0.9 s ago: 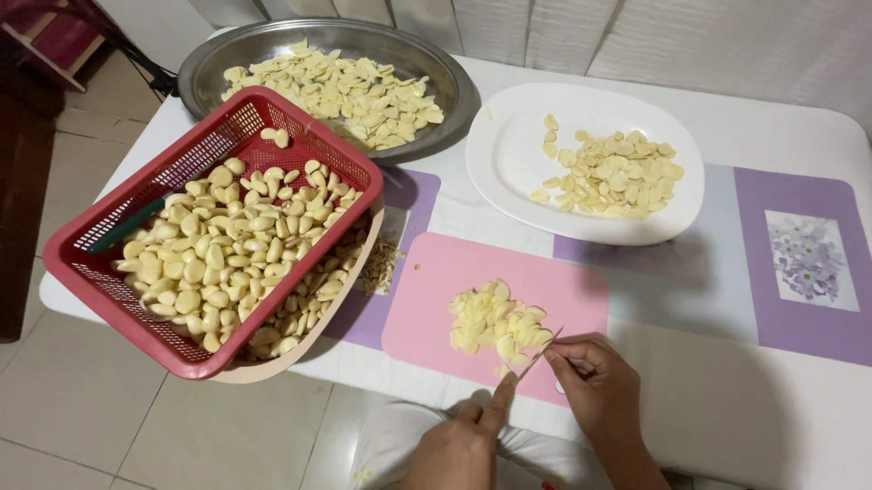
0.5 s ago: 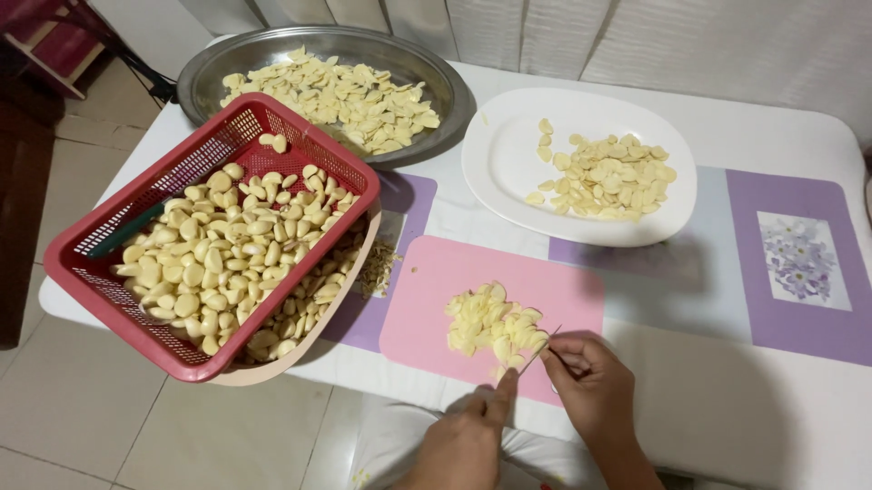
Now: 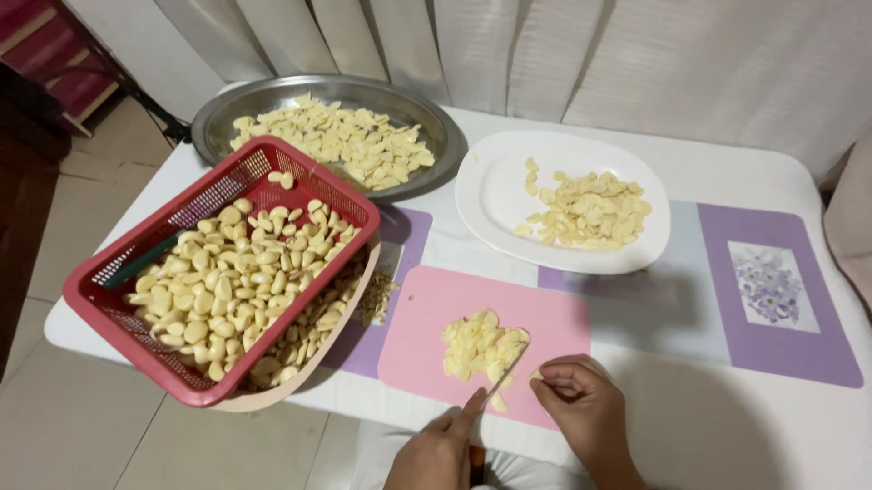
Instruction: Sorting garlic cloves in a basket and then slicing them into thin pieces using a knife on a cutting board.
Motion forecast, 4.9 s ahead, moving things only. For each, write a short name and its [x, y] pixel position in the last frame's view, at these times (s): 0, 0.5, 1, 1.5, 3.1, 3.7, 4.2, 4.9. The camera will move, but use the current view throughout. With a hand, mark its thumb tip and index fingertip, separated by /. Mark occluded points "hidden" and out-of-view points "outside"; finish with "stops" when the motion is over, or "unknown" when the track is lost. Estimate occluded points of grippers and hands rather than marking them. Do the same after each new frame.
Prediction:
small knife with green handle: [500, 377] [473, 367] [426, 331] [458, 294] [409, 228] [398, 112] [379, 113] [384, 90]
pink cutting board: [485, 346] [485, 346] [485, 346] [485, 346] [551, 272] [406, 88] [400, 64] [397, 72]
small pile of freshly sliced garlic: [482, 348] [482, 348] [482, 348] [482, 348] [544, 286] [382, 89] hidden hidden
left hand: [464, 448]/[476, 395] [442, 416]/[450, 385] [392, 383]/[399, 353] [433, 333]/[440, 319] [385, 291]/[387, 255] [367, 150]/[382, 125] [339, 148]/[356, 112] [358, 105]/[357, 110]
right hand: [538, 387]/[543, 380] [596, 288]/[596, 271] [596, 376]/[602, 350] [601, 366]/[609, 344] [650, 299]/[652, 243] [487, 125]/[483, 118] [486, 109]/[474, 109] [495, 122]/[480, 123]

